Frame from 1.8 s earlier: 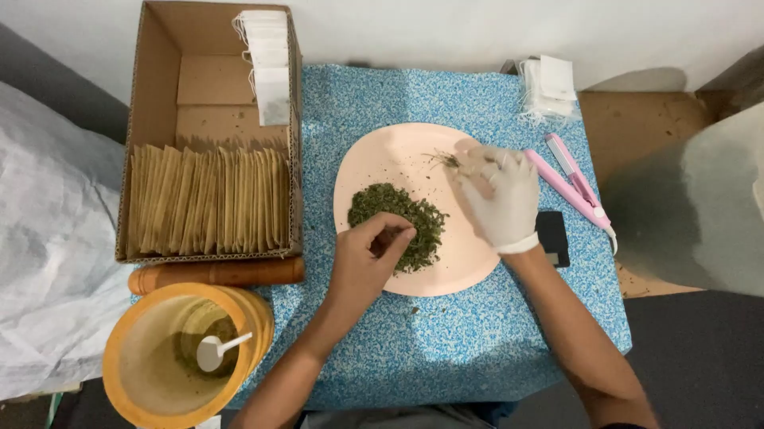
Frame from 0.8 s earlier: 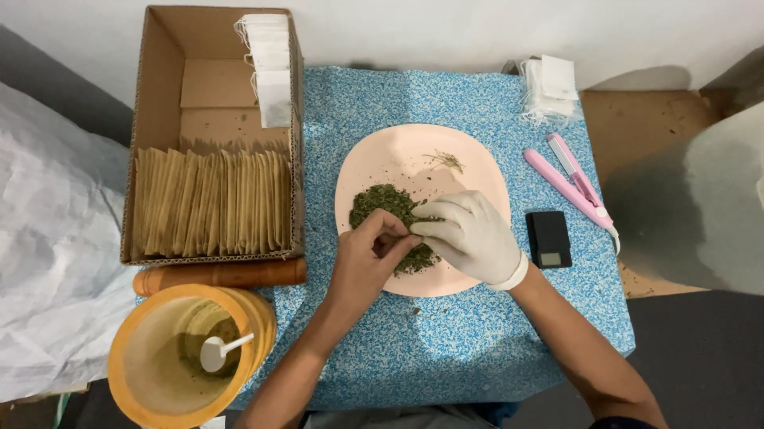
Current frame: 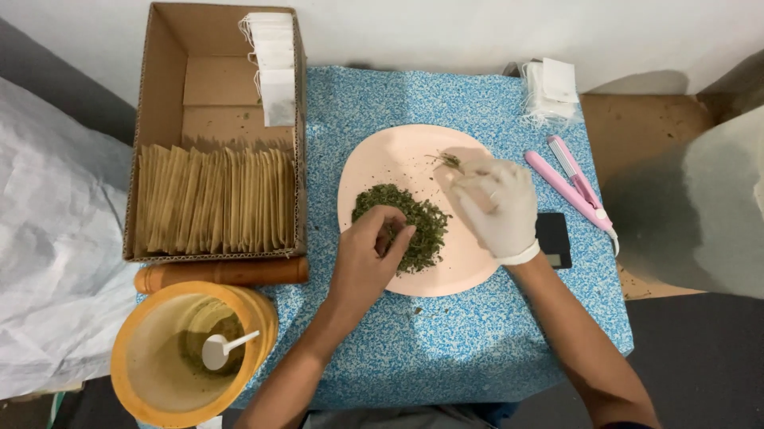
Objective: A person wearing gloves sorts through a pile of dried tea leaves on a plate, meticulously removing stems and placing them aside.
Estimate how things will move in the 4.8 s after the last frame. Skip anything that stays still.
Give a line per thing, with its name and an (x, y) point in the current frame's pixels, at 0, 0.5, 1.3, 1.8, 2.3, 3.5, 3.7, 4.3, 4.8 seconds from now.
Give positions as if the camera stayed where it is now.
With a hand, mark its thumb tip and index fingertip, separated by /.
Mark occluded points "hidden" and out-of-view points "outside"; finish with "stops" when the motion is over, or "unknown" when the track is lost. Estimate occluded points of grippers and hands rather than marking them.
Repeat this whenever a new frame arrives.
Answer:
thin tea stem: (452, 182) (461, 167) hidden hidden hidden hidden hidden hidden hidden
left hand: (411, 227)/(408, 224) (401, 222)/(403, 217) (399, 222)/(400, 214) (400, 222)/(401, 215) (386, 230)/(395, 219) (396, 238)/(398, 240) (401, 243)/(401, 244) (407, 247)/(406, 249) (401, 244)/(407, 243)
right hand: (454, 187)/(455, 185) (466, 168)/(472, 163) (460, 179)/(446, 178) (451, 176)/(438, 172) (426, 226)/(422, 223) (411, 249)/(413, 241) stops

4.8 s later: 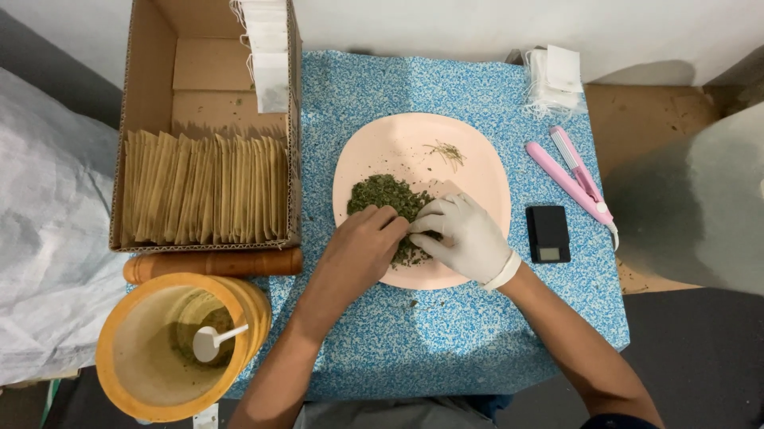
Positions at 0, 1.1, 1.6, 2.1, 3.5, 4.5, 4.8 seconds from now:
thin tea stem: hidden (411, 227) (451, 177) (451, 147) hidden hidden hidden
left hand: (398, 236)/(405, 236) (403, 228)/(407, 228) (397, 226)/(398, 218) (392, 228)/(398, 220) (402, 232)/(398, 235) (408, 235)/(404, 232) (405, 231)/(404, 229)
right hand: (410, 236)/(412, 231) (414, 226)/(416, 221) (454, 182)/(452, 180) (454, 149)/(459, 144) (426, 220)/(426, 213) stops

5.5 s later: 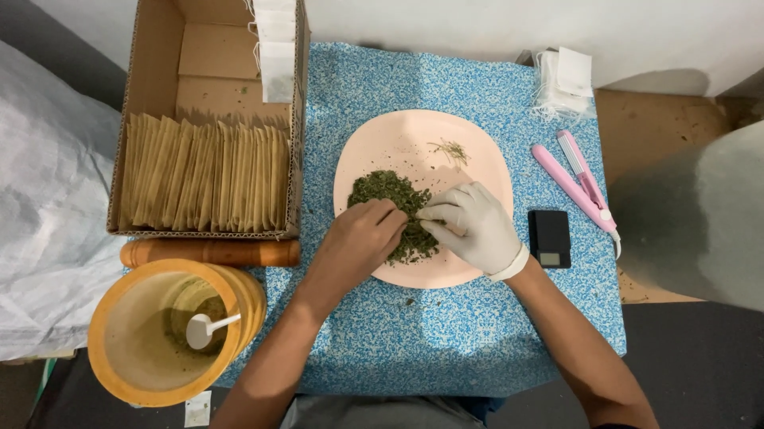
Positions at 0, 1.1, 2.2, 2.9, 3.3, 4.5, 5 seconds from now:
thin tea stem: (415, 219) (413, 220) (416, 218) (415, 220) (461, 158) hidden hidden
right hand: (420, 221)/(422, 216) (416, 224)/(419, 218) (419, 221)/(417, 214) (419, 219)/(420, 216) (467, 158)/(471, 161) (424, 209)/(417, 204) (421, 215)/(417, 210)

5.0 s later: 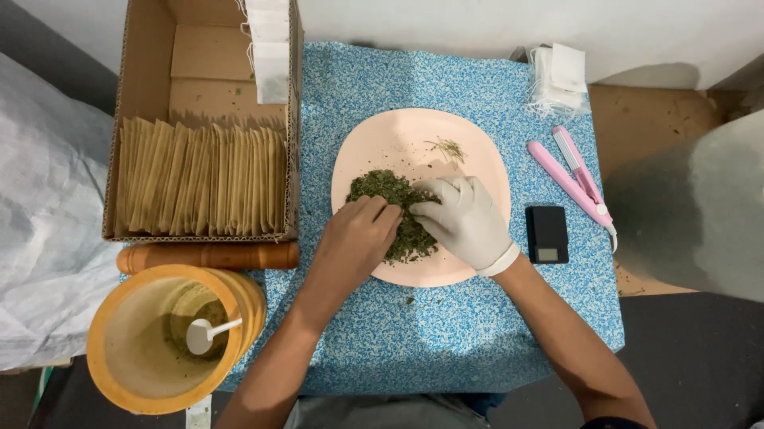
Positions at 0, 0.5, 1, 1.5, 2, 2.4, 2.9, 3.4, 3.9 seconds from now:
left hand: (395, 220)/(396, 219) (395, 222)/(397, 220) (404, 227)/(404, 227) (402, 227)/(401, 230) (406, 227)/(403, 230) (404, 225)/(403, 230) (406, 230)/(407, 230) (408, 227)/(406, 230) (400, 223)/(401, 225)

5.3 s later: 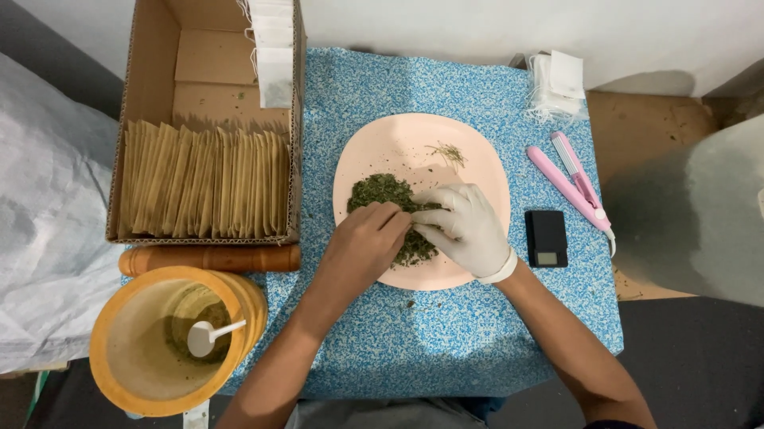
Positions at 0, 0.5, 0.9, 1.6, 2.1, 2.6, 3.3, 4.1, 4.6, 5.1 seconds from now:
thin tea stem: hidden (412, 220) (416, 217) (413, 220) (414, 217) (456, 166) hidden hidden hidden hidden
thin tea stem: hidden hidden hidden hidden hidden hidden hidden (415, 222) (457, 169) (468, 162)
left hand: (407, 227)/(407, 227) (402, 229)/(402, 229) (399, 228)/(398, 231) (412, 232)/(410, 231) (411, 231)/(407, 231) (418, 237)/(413, 235) (414, 232)/(411, 230) (414, 231)/(411, 232) (399, 229)/(393, 237) (397, 231)/(395, 232)
right hand: (415, 224)/(411, 220) (415, 218)/(412, 213) (420, 217)/(415, 212) (415, 222)/(412, 215) (418, 217)/(417, 213) (461, 165)/(462, 166) (430, 198)/(424, 194) (418, 222)/(416, 218) (458, 171)/(461, 170) (469, 160)/(470, 152)

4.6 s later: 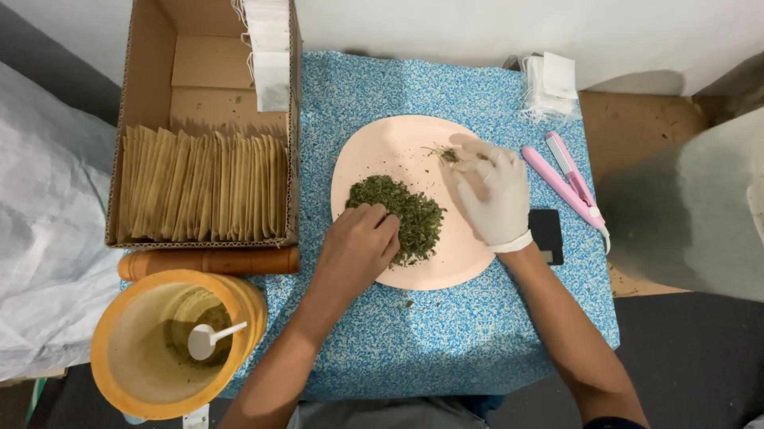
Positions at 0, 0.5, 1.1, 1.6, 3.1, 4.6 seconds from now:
left hand: (396, 229)/(391, 237) (395, 231)/(393, 233) (393, 232)/(393, 233) (394, 231)/(391, 235) (401, 231)/(398, 229) (378, 221)/(378, 224)
right hand: (454, 172)/(456, 170) (465, 161)/(465, 152) (466, 187)/(454, 191) (479, 178)/(457, 174) (412, 223)/(410, 219) (441, 186)/(440, 181)

